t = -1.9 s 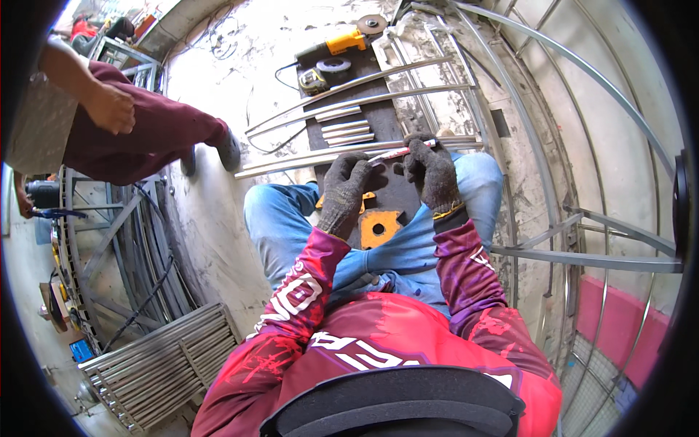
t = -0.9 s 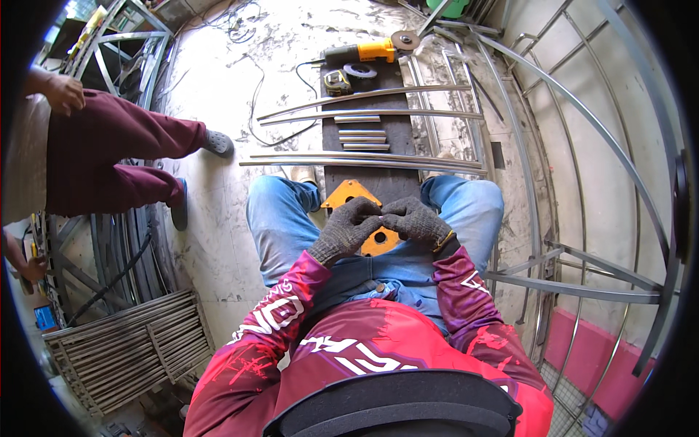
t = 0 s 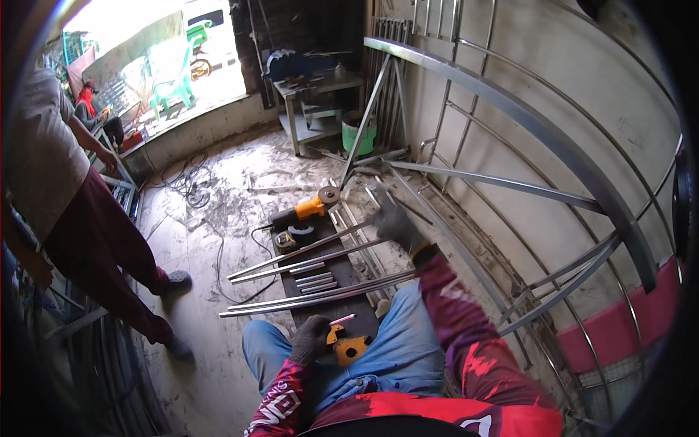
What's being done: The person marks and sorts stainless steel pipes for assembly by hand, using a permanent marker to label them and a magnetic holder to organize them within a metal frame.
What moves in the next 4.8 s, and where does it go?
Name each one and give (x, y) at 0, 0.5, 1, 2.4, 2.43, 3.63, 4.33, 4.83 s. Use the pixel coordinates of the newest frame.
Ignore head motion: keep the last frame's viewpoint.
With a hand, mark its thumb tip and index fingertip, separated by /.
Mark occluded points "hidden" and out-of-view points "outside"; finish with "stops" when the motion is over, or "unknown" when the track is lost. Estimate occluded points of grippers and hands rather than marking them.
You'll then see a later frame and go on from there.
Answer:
red and white marker: (341, 320) (334, 311) (342, 306) (338, 309) stops
left hand: (334, 327)/(332, 320) (325, 319)/(324, 312) (330, 316)/(329, 310) (318, 308)/(319, 300) (314, 307)/(315, 298) (317, 259)/(317, 241) (339, 251)/(340, 241) (341, 238)/(341, 234)
right hand: (376, 218)/(380, 193) (398, 198)/(400, 170) (411, 302)/(412, 294) (410, 300)/(411, 291) (410, 300)/(410, 291) (397, 300)/(396, 292) (394, 294)/(395, 287) (394, 293)/(394, 286)

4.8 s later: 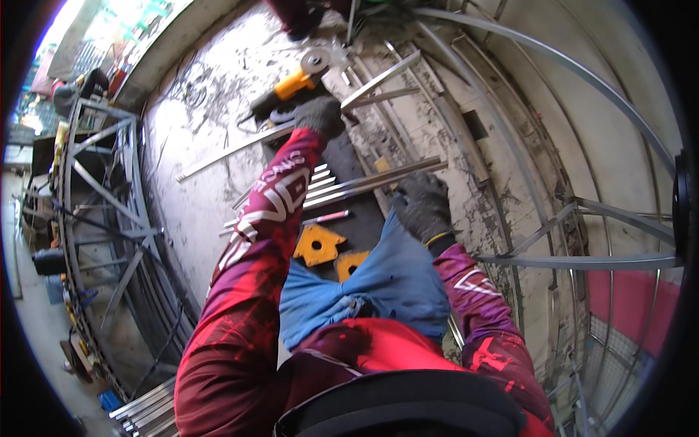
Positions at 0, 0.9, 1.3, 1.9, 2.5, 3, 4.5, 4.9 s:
bundle of long steel pipes: (336, 192) (321, 196) (327, 191) (336, 197) (331, 194) (335, 214) (397, 227) (413, 197)
left hand: (333, 121)/(334, 114) (347, 203)/(348, 183) (276, 231)/(267, 195) (287, 222)/(286, 208) (282, 214)/(282, 205) (281, 256)/(271, 245) (389, 236)/(354, 195) (391, 247)/(381, 203)
right hand: (402, 198)/(402, 187) (391, 182)/(384, 163) (393, 167)/(391, 161) (402, 181)/(397, 168) (399, 175)/(394, 165) (466, 142)/(541, 120) (279, 288)/(257, 211) (294, 273)/(298, 166)

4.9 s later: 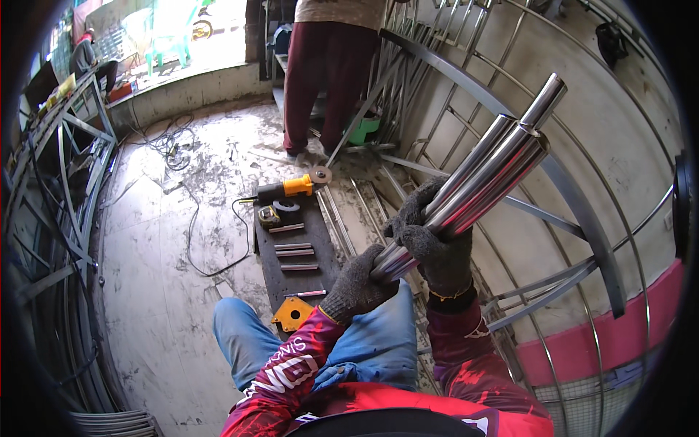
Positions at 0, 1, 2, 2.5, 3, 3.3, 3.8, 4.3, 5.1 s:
bundle of long steel pipes: (421, 238) (420, 233) (415, 237) (411, 236) (409, 235) (408, 236) stops
right hand: (403, 234)/(420, 188) (403, 229)/(414, 188) (401, 235)/(416, 192) (393, 236)/(407, 190) (391, 236)/(402, 191) (390, 236)/(401, 193) (382, 241)/(396, 193) (384, 242)/(399, 197) (386, 245)/(397, 199)

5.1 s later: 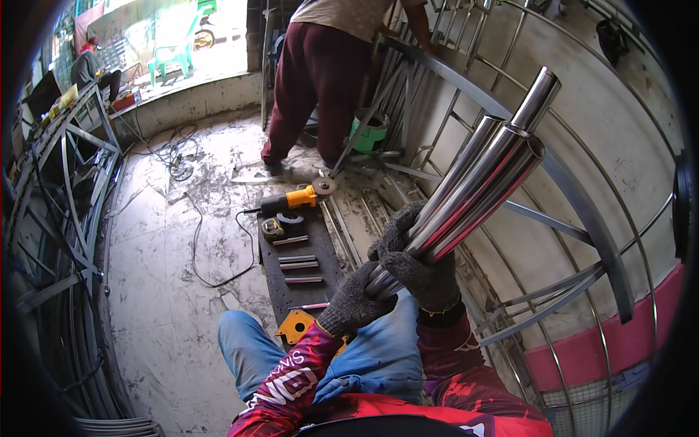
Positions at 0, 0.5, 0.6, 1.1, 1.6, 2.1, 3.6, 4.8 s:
bundle of long steel pipes: (407, 255) (405, 254) (402, 254) (406, 258) (421, 269) (354, 267) (301, 292) (302, 292)
left hand: (394, 301)/(388, 271) (393, 299)/(388, 271) (391, 299)/(385, 271) (398, 299)/(391, 270) (387, 301)/(380, 286) (314, 281)/(313, 267) (276, 305)/(272, 293) (270, 303)/(269, 289)

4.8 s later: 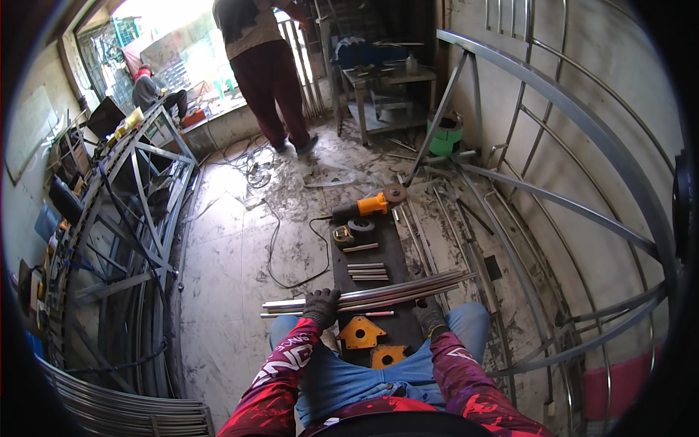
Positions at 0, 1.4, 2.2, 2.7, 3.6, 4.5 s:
left hand: (337, 308)/(337, 294) (337, 308)/(335, 289) (337, 305)/(336, 290) (337, 304)/(336, 289) (323, 327)/(323, 322) (278, 345)/(281, 343)
right hand: (413, 309)/(418, 301) (411, 309)/(416, 302) (411, 309)/(416, 300) (411, 308)/(417, 301) (422, 314)/(424, 313) (451, 338)/(461, 338)

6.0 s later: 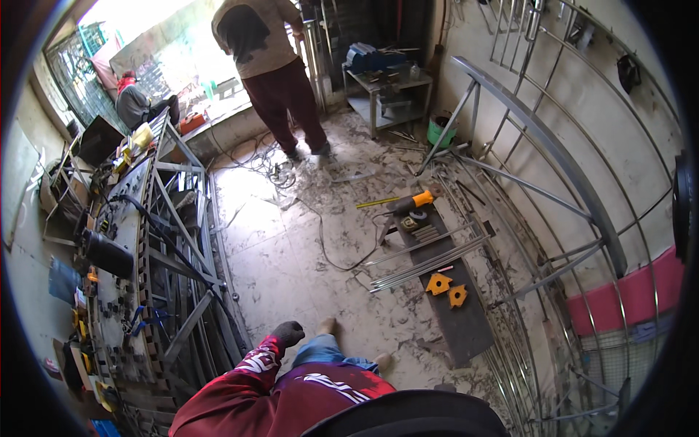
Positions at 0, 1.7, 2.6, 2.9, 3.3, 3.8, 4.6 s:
welded steel pipe racks: (522, 27) (522, 27) (522, 27) (522, 27) (501, 21) (495, 16) (489, 8)
left hand: (302, 336)/(299, 334) (280, 209)/(279, 209) (422, 46)/(425, 47) (480, 8)/(476, 5) (494, 6)/(492, 9) (491, 1)/(489, 2) outside
right hand: (430, 373)/(428, 377) (384, 188)/(386, 189) (453, 108)/(457, 108) (477, 81)/(482, 80) (472, 86)/(480, 89) (474, 87)/(483, 89) (484, 92)/(491, 94)

